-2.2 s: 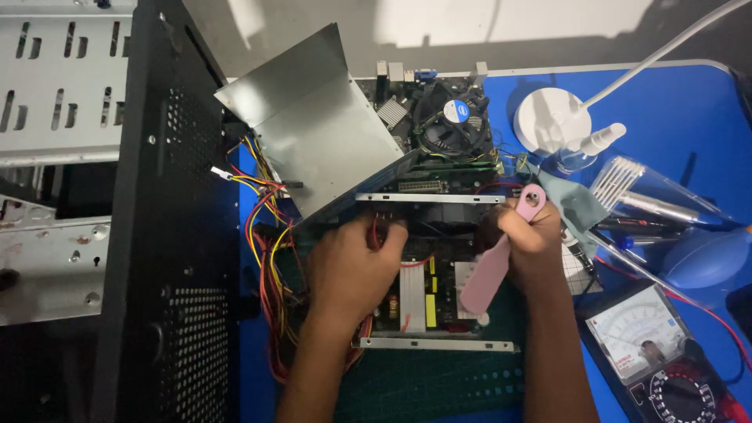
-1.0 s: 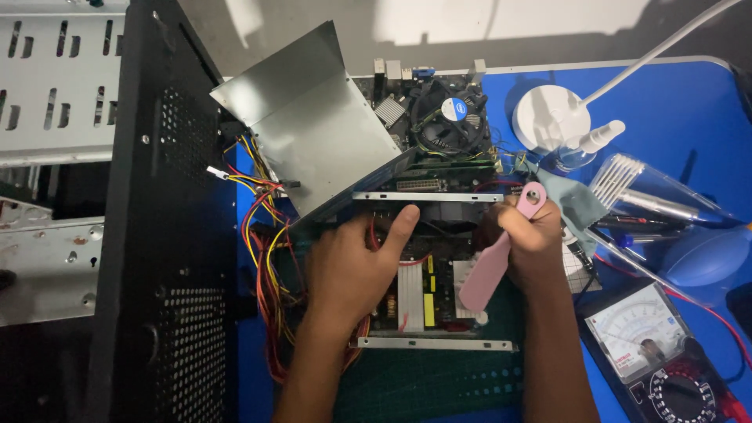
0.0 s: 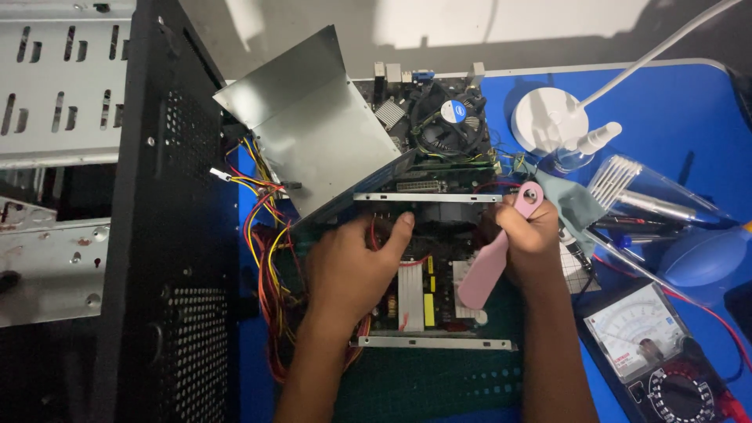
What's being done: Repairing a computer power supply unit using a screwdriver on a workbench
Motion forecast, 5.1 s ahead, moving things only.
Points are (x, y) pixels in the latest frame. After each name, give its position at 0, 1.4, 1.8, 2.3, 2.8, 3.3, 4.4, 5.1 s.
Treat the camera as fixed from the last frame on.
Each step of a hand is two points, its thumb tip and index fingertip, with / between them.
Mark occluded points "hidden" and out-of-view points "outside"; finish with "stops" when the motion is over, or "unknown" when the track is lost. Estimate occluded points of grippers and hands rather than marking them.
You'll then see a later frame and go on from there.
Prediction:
left hand: (408, 213)/(389, 241) (405, 213)/(384, 257) (397, 212)/(386, 256) (390, 215)/(387, 253) (390, 216)/(389, 248) (396, 213)/(387, 255) (398, 230)/(387, 251) (403, 233)/(391, 252)

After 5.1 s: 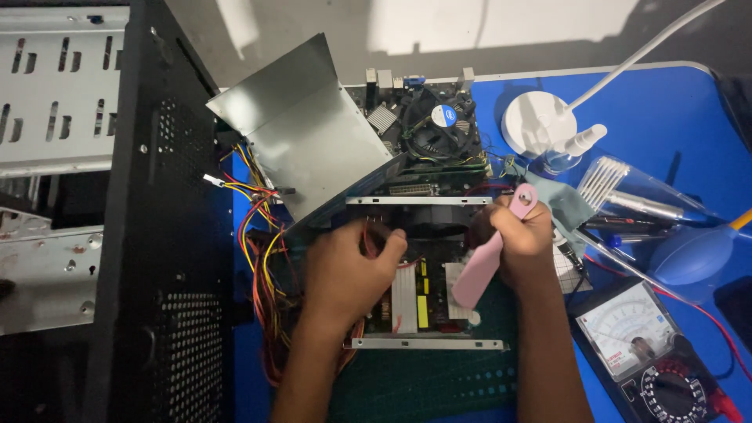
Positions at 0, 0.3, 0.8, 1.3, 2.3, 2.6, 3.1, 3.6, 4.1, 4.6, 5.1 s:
pink cleaning brush: (493, 247) (492, 248) (493, 252) (496, 248) (496, 245) (495, 240) (495, 236) (497, 229) (512, 227) (514, 230) (520, 231)
left hand: (396, 236)/(384, 255) (411, 249)/(390, 250) (437, 259)/(395, 244) (436, 247)/(395, 243) (411, 231)/(390, 250) (408, 231)/(393, 249) (404, 232)/(393, 254) (404, 232)/(392, 250) (407, 229)/(386, 258) (427, 244)/(383, 282) (431, 255)/(387, 264)
right hand: (480, 214)/(505, 238) (483, 216)/(511, 235) (482, 219)/(511, 239) (479, 216)/(508, 237) (484, 212)/(505, 234) (488, 211)/(508, 231) (492, 206)/(501, 228) (514, 173)/(501, 220) (540, 181)/(519, 211) (534, 188)/(520, 223) (543, 202)/(556, 188)

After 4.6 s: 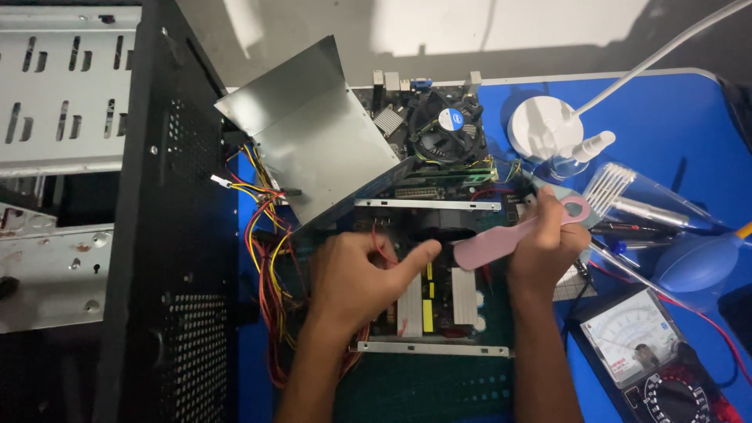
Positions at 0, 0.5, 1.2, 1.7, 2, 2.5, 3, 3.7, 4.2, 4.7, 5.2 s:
left hand: (434, 248)/(389, 285) (437, 258)/(393, 266) (436, 244)/(393, 270) (434, 245)/(394, 267) (435, 247)/(392, 270) (436, 245)/(388, 272) (434, 246)/(390, 270) (435, 248)/(389, 269) (435, 243)/(391, 271) stops
right hand: (540, 193)/(525, 227) (549, 207)/(563, 193) (529, 201)/(520, 197) (527, 208)/(555, 185) (534, 198)/(544, 212) (536, 207)/(542, 233) (545, 201)/(551, 241) (533, 204)/(535, 236) (529, 204)/(530, 237) (540, 207)/(550, 236) (529, 203)/(533, 233)

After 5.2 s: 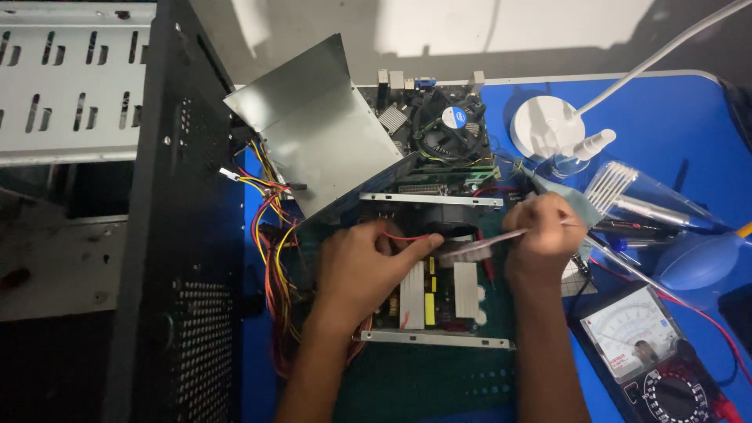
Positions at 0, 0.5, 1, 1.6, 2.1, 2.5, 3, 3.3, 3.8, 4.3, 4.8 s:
pink cleaning brush: (509, 236) (511, 235) (525, 234) (536, 244) (700, 272) outside outside outside (732, 264) stops
black screwdriver: (632, 229) (632, 229) (632, 229) (632, 229) (632, 229) (632, 229) (632, 229) (632, 229) (601, 225) (614, 233) (690, 237)
left hand: (435, 239)/(399, 260) (436, 235)/(407, 270) (431, 230)/(405, 271) (443, 243)/(411, 266) (473, 249)/(429, 256) (491, 278)/(438, 255) (606, 355)/(589, 349) (611, 355)/(598, 327) (608, 352)/(590, 318) (608, 348)/(585, 302) (609, 349)/(584, 304)
right hand: (531, 201)/(535, 230) (526, 197)/(534, 226) (525, 197)/(525, 221) (519, 182)/(522, 207) (536, 194)/(532, 214) (613, 249)/(607, 235) (642, 243)/(646, 230) (610, 231)/(610, 223) (599, 232)/(583, 210) (603, 237)/(586, 216) (671, 239)/(667, 213)

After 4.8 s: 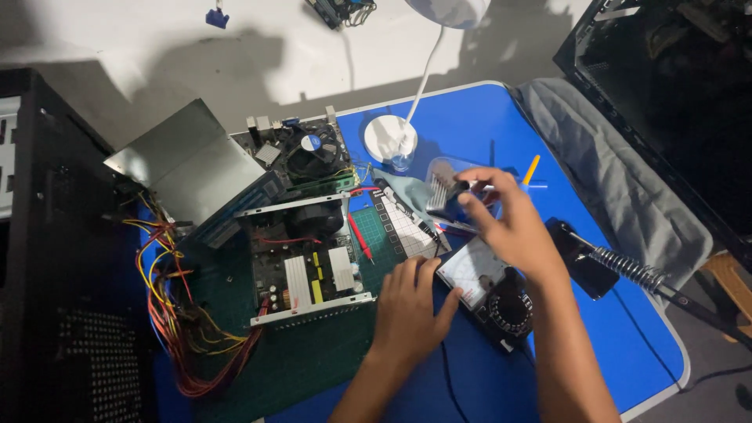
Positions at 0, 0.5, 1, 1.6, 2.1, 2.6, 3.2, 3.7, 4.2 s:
black screwdriver: (463, 190) (423, 197) (354, 215) (315, 222) (302, 226) (290, 223) (310, 215) (310, 214) (313, 202)
left hand: (459, 289)/(437, 261) (443, 301)/(441, 302) (351, 308)/(343, 300) (343, 298)/(339, 300) (345, 297)/(343, 303) (345, 296)/(343, 304) (347, 294)/(343, 302) (365, 297)/(356, 297) (366, 283)/(356, 279)
right hand: (462, 196)/(458, 180) (452, 185)/(456, 172) (374, 189)/(383, 217) (332, 229)/(318, 178) (319, 229)/(297, 199) (311, 232)/(289, 203) (329, 212)/(312, 203) (329, 206)/(325, 220) (327, 193)/(334, 219)

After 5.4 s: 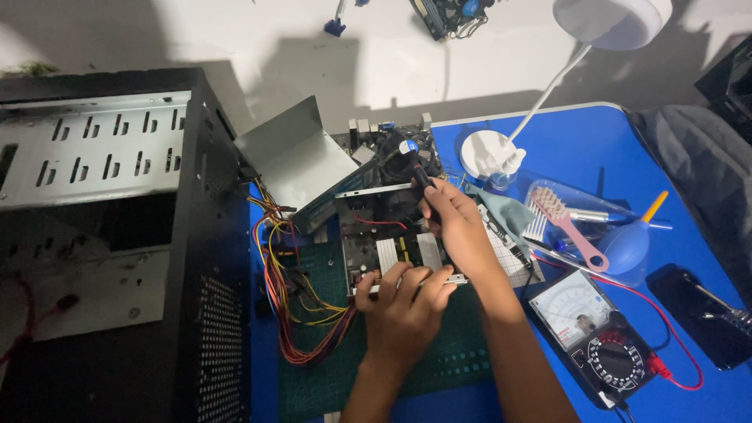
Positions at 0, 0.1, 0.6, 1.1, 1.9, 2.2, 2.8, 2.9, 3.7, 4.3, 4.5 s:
black screwdriver: (428, 194) (428, 195) (411, 209) (386, 219) (373, 236) (366, 245) (356, 250) stops
left hand: (453, 282)/(446, 273) (453, 283)/(446, 271) (450, 286)/(445, 280) (405, 289)/(397, 292) (322, 263)/(331, 247) (325, 262)/(327, 248) (326, 265)/(328, 249) (328, 266)/(331, 251) (341, 272)/(346, 273) (341, 276)/(350, 287) (342, 281)/(350, 291)
right hand: (427, 187)/(430, 211) (426, 188)/(431, 210) (424, 222)/(399, 196) (389, 227)/(389, 216) (366, 237)/(365, 233) (357, 244)/(356, 236) (352, 247)/(354, 240) (353, 247)/(353, 239) (352, 248)/(382, 255) (351, 246)/(395, 250) (353, 250)/(361, 250)

